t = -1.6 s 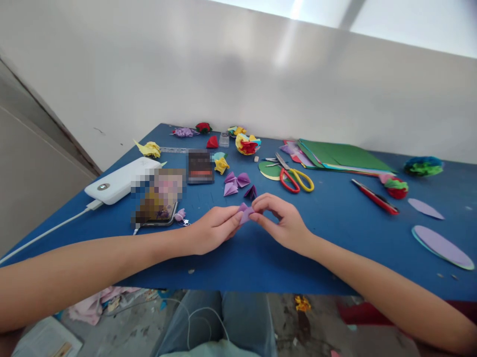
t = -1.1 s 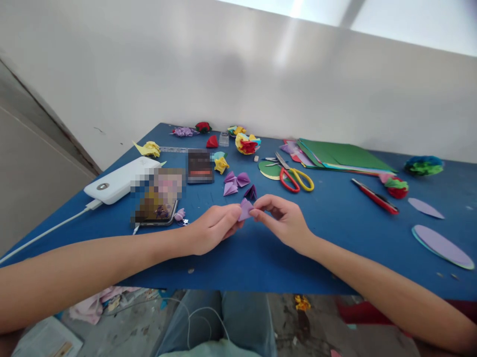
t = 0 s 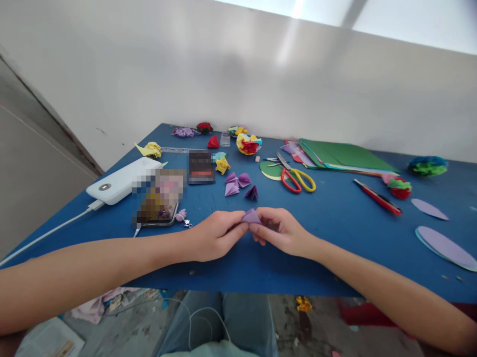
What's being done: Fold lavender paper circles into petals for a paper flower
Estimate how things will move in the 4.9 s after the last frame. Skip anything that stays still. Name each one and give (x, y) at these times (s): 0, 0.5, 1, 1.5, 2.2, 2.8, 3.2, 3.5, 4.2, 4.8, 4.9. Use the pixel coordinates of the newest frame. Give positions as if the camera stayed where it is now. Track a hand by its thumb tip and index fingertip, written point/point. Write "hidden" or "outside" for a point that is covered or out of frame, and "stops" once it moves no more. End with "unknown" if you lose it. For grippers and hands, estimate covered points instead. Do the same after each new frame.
folded lavender paper petal: (251, 216) (250, 216) (255, 213) (250, 215) (243, 196) (243, 196) (243, 196) (238, 201) (234, 204) (238, 211) (240, 210)
thin silver wire: hidden hidden hidden hidden hidden hidden hidden (255, 232) (294, 206) (294, 211) (295, 211)
left hand: (249, 225)/(249, 236) (246, 223)/(245, 234) (251, 219)/(248, 232) (254, 226)/(249, 238) (241, 216)/(238, 193) (244, 218)/(245, 207) (250, 224)/(247, 204) (242, 214)/(248, 199) (243, 208)/(244, 201) (243, 212)/(249, 201) (245, 213)/(250, 203)
right hand: (252, 227)/(253, 232) (251, 230)/(256, 245) (254, 221)/(258, 241) (254, 214)/(261, 231) (278, 188)/(286, 190) (302, 197)/(296, 185) (299, 190)/(292, 178) (261, 226)/(259, 216) (256, 223)/(246, 216) (248, 227)/(253, 222) (250, 225)/(255, 224)

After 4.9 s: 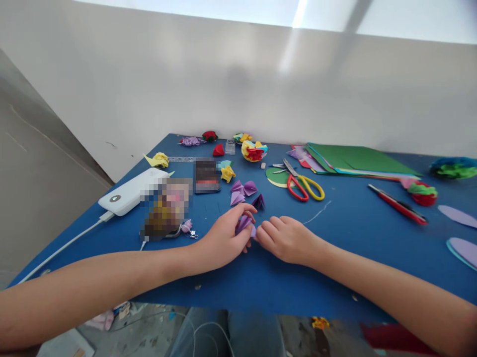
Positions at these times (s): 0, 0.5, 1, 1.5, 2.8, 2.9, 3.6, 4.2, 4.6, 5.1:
folded lavender paper petal: (247, 225) (247, 228) (253, 229) (256, 224) (259, 227) (259, 227) (255, 222) (261, 226) (251, 222) (254, 225)
thin silver wire: (306, 222) hidden hidden hidden (345, 250) (343, 249) (339, 248) (339, 253) (340, 250) (337, 250)
left hand: (252, 224)/(258, 213) (247, 224)/(256, 213) (250, 233)/(252, 233) (252, 231)/(256, 229) (254, 238)/(258, 234) (254, 239)/(258, 234) (253, 241)/(260, 232) (254, 242)/(260, 234) (255, 248)/(260, 237) (257, 252)/(260, 242)
right hand: (258, 236)/(264, 235) (261, 237)/(263, 234) (262, 236)/(265, 232) (267, 233)/(262, 225) (275, 245)/(266, 235) (276, 247)/(266, 235) (274, 250)/(264, 236) (274, 249)/(264, 237) (273, 254)/(263, 240) (272, 253)/(264, 240)

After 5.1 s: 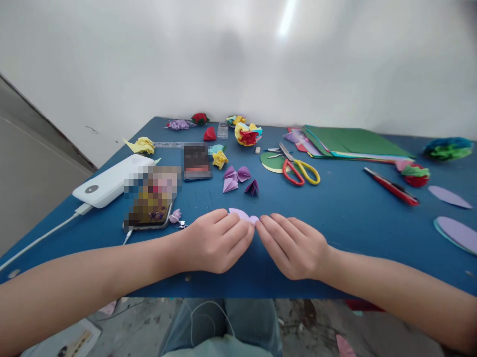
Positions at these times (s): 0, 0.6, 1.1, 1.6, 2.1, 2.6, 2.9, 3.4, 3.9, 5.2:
left hand: (249, 241)/(252, 231) (248, 243)/(251, 230) (247, 244)/(249, 232) (247, 244)/(249, 231) (248, 247)/(252, 233) (247, 245)/(250, 231) (247, 246)/(250, 232) (247, 246)/(250, 232) (243, 221)/(236, 225) (245, 232)/(247, 219)
right hand: (265, 242)/(257, 228) (263, 240)/(255, 226) (262, 239)/(255, 226) (261, 241)/(253, 227) (263, 243)/(256, 227) (262, 245)/(255, 229) (261, 245)/(254, 229) (261, 241)/(254, 229) (261, 233)/(253, 221) (265, 216)/(260, 207)

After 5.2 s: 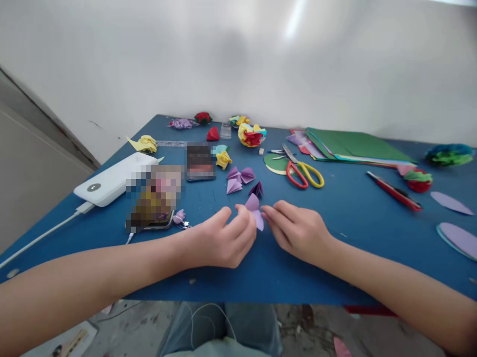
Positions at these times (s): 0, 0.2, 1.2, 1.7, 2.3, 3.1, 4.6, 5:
folded lavender paper petal: (254, 211) (250, 205) (252, 213) (257, 223) (259, 222) (258, 224) (253, 214) (255, 214)
thin silver wire: hidden hidden (346, 234) (359, 224) (364, 233) (361, 227) (326, 206) (318, 210)
left hand: (251, 235)/(253, 221) (245, 227)/(249, 215) (249, 228)/(254, 220) (251, 231)/(255, 229) (254, 231)/(259, 229) (255, 230)/(257, 232) (253, 237)/(258, 229) (252, 236)/(258, 229)
right hand: (270, 218)/(265, 209) (273, 213)/(268, 200) (275, 226)/(263, 218) (275, 246)/(262, 229) (277, 248)/(263, 229) (276, 251)/(262, 231) (274, 245)/(264, 232) (273, 247)/(264, 231)

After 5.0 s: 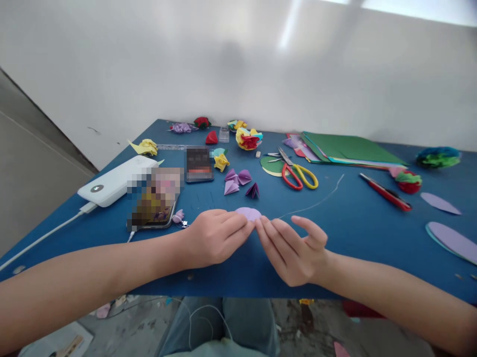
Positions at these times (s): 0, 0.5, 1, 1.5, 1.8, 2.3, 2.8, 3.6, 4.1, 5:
thin silver wire: (307, 208) (317, 206) (324, 213) (322, 214) (320, 216) (313, 215) (317, 220) (325, 229) (327, 231) (323, 231)
left hand: (247, 234)/(252, 227) (246, 232)/(250, 224) (245, 233)/(251, 225) (246, 232)/(251, 224) (248, 240)/(253, 227) (248, 244)/(250, 233) (249, 247)/(252, 232) (249, 243)/(249, 233) (250, 242)/(252, 231) (247, 238)/(250, 231)
right hand: (266, 244)/(258, 229) (269, 232)/(262, 227) (271, 239)/(261, 227) (269, 239)/(259, 226) (265, 239)/(257, 226) (267, 243)/(260, 230) (267, 242)/(258, 228) (263, 237)/(257, 228) (267, 246)/(259, 233) (263, 243)/(260, 234)

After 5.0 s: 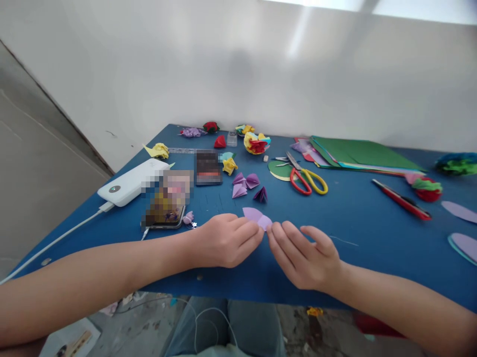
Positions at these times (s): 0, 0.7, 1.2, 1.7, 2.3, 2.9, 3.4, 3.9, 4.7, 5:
folded lavender paper petal: (257, 218) (256, 216) (258, 216) (257, 219) (262, 217) (264, 218) (262, 217) (259, 216) (254, 210) (249, 213)
thin silver wire: (334, 237) (336, 245) (342, 246) (348, 247) (330, 222) hidden hidden hidden hidden (321, 207)
left hand: (257, 241)/(259, 234) (255, 240)/(259, 232) (257, 245)/(258, 235) (254, 240)/(256, 233) (256, 243)/(259, 233) (258, 244)/(262, 233) (257, 243)/(260, 233) (258, 239)/(257, 233) (251, 208)/(246, 222) (245, 214)/(237, 221)
right hand: (272, 246)/(268, 237) (274, 242)/(266, 233) (273, 245)/(265, 234) (271, 244)/(265, 235) (271, 245)/(264, 234) (272, 245)/(264, 234) (271, 242)/(264, 232) (270, 241)/(262, 230) (268, 222)/(268, 217) (286, 194)/(286, 192)

